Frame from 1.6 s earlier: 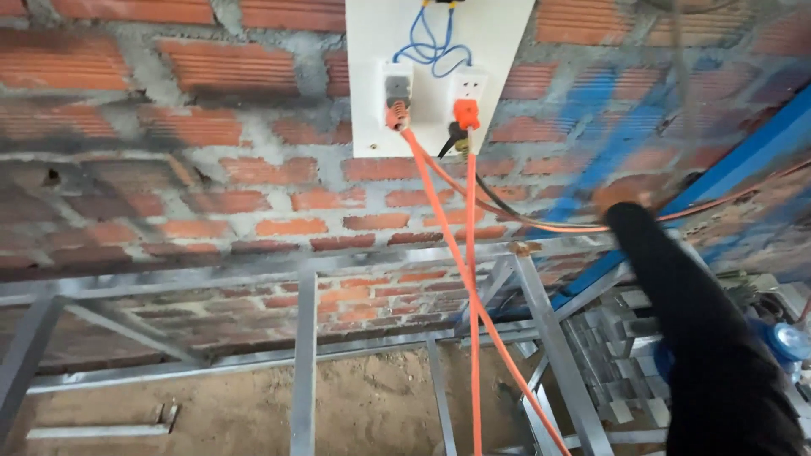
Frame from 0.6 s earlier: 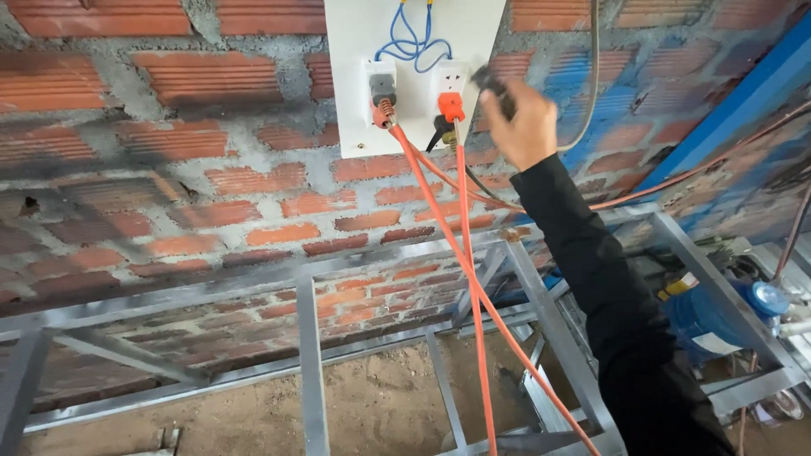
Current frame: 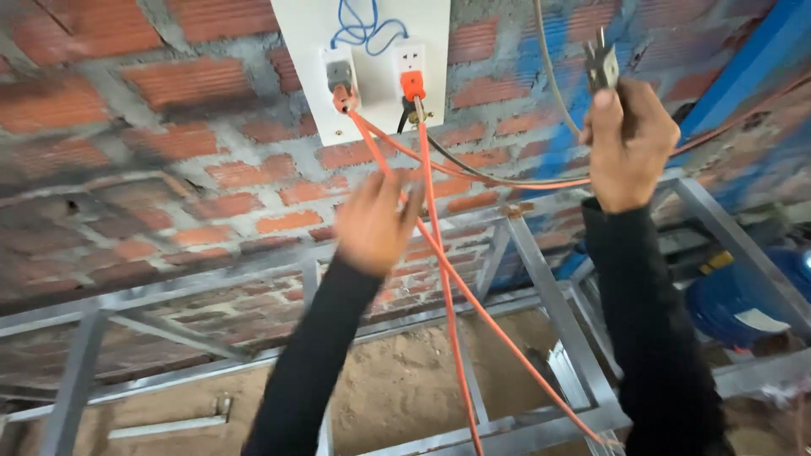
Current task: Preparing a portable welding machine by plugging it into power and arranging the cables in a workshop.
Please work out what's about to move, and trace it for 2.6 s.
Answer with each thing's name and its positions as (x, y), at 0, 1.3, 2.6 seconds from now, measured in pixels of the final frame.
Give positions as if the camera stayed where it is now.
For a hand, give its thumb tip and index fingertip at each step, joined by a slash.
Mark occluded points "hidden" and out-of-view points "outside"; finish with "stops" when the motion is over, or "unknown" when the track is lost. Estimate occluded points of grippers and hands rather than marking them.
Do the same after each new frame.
dark plug with grey cord: (602, 67) (696, 111) (613, 144)
left hand: (416, 193)/(402, 187) (423, 104)/(391, 113) (337, 102)/(349, 123)
right hand: (607, 98)/(595, 112) (713, 138)/(681, 129) (620, 162)/(620, 160)

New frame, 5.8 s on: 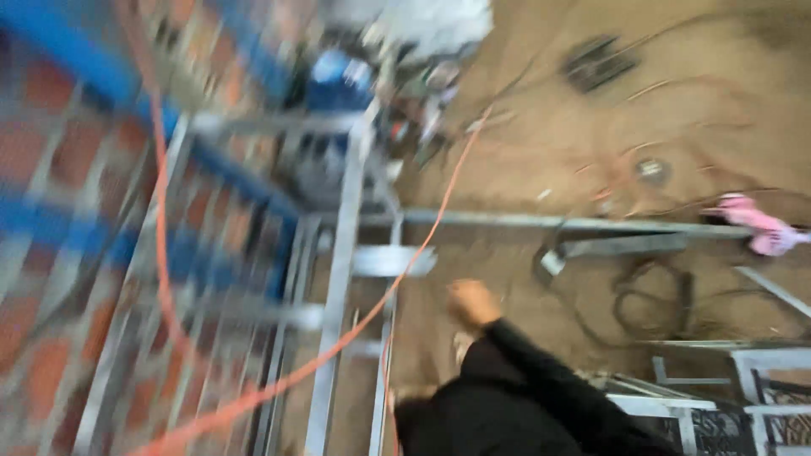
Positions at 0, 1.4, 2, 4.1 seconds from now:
right hand: (443, 307)/(444, 298) (552, 254)/(561, 256) (528, 190)/(537, 192) (418, 58)/(424, 57)

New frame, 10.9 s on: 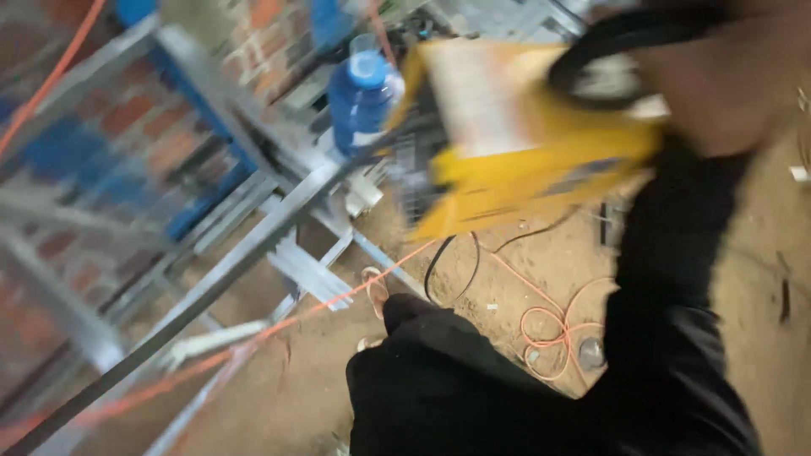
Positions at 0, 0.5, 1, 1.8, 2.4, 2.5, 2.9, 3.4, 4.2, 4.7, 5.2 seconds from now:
yellow portable welding machine: hidden (229, 382) (184, 259) (103, 335) (78, 353) stops
plank of welded steel tubes: hidden hidden hidden hidden hidden hidden hidden (503, 60) (503, 60) (502, 61) (522, 33)

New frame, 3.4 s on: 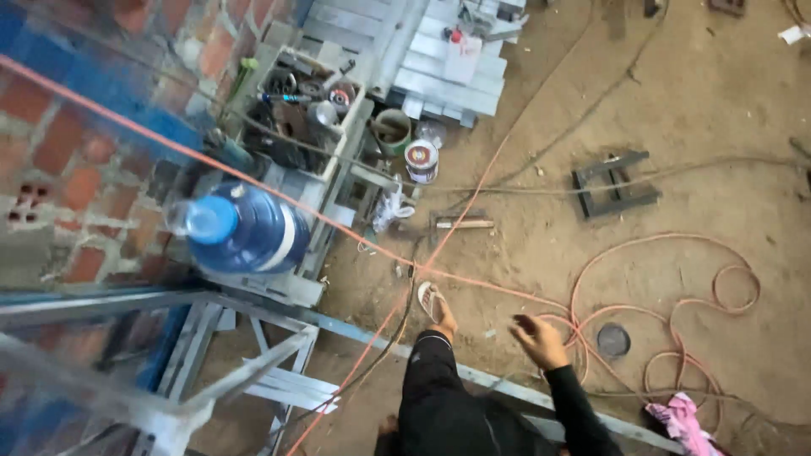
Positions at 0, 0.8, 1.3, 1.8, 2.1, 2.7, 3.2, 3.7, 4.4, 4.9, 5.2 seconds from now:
plank of welded steel tubes: (399, 44) (399, 44) (403, 42) (405, 7) (414, 25) (423, 56) (425, 182) (368, 304) (106, 310) (65, 335) (43, 362)
left hand: (380, 400)/(371, 400) (378, 233)/(372, 229) unknown
right hand: (508, 326)/(511, 316) (444, 74)/(444, 76) (391, 85)/(393, 94) (408, 44)/(413, 60) (414, 42)/(416, 56) unknown

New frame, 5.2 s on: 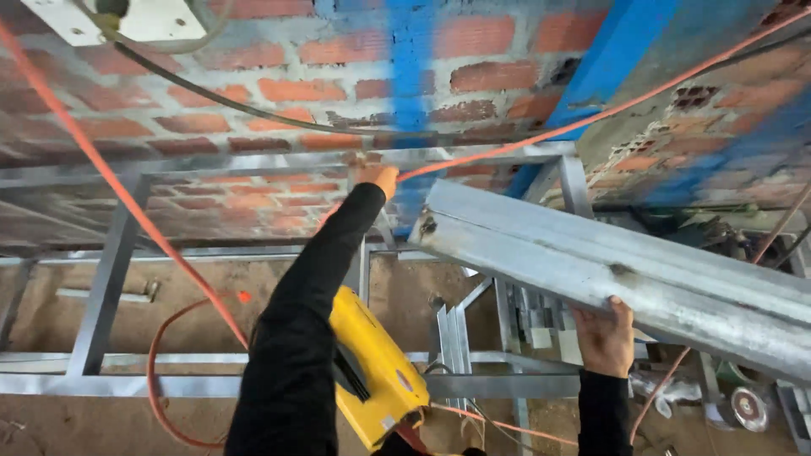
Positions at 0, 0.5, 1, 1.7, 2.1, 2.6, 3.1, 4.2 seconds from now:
orange cord with pale orange plug: (408, 175) (389, 135) (383, 164) (280, 252) stops
yellow portable welding machine: (374, 370) (374, 370) (374, 370) (370, 352) (441, 221) (449, 193) (445, 175) (456, 186)
black welder power cord with orange plug: (291, 377) (291, 377) (291, 377) (307, 328) (334, 282) (324, 285) (328, 271) outside
plank of welded steel tubes: (621, 272) (508, 189) (402, 215) stops
left hand: (391, 184)/(392, 176) (380, 143)/(374, 145) (364, 172)/(366, 161) (298, 334)/(281, 312) (292, 334)/(292, 353) (309, 214)/(331, 206) (327, 199)/(346, 193) outside
right hand: (617, 292)/(612, 294) (516, 220)/(509, 222) (478, 227)/(486, 240) (365, 339)/(359, 316) (437, 187)/(442, 166) (459, 151)/(463, 146) (465, 140)/(472, 138) (442, 362)/(422, 360)

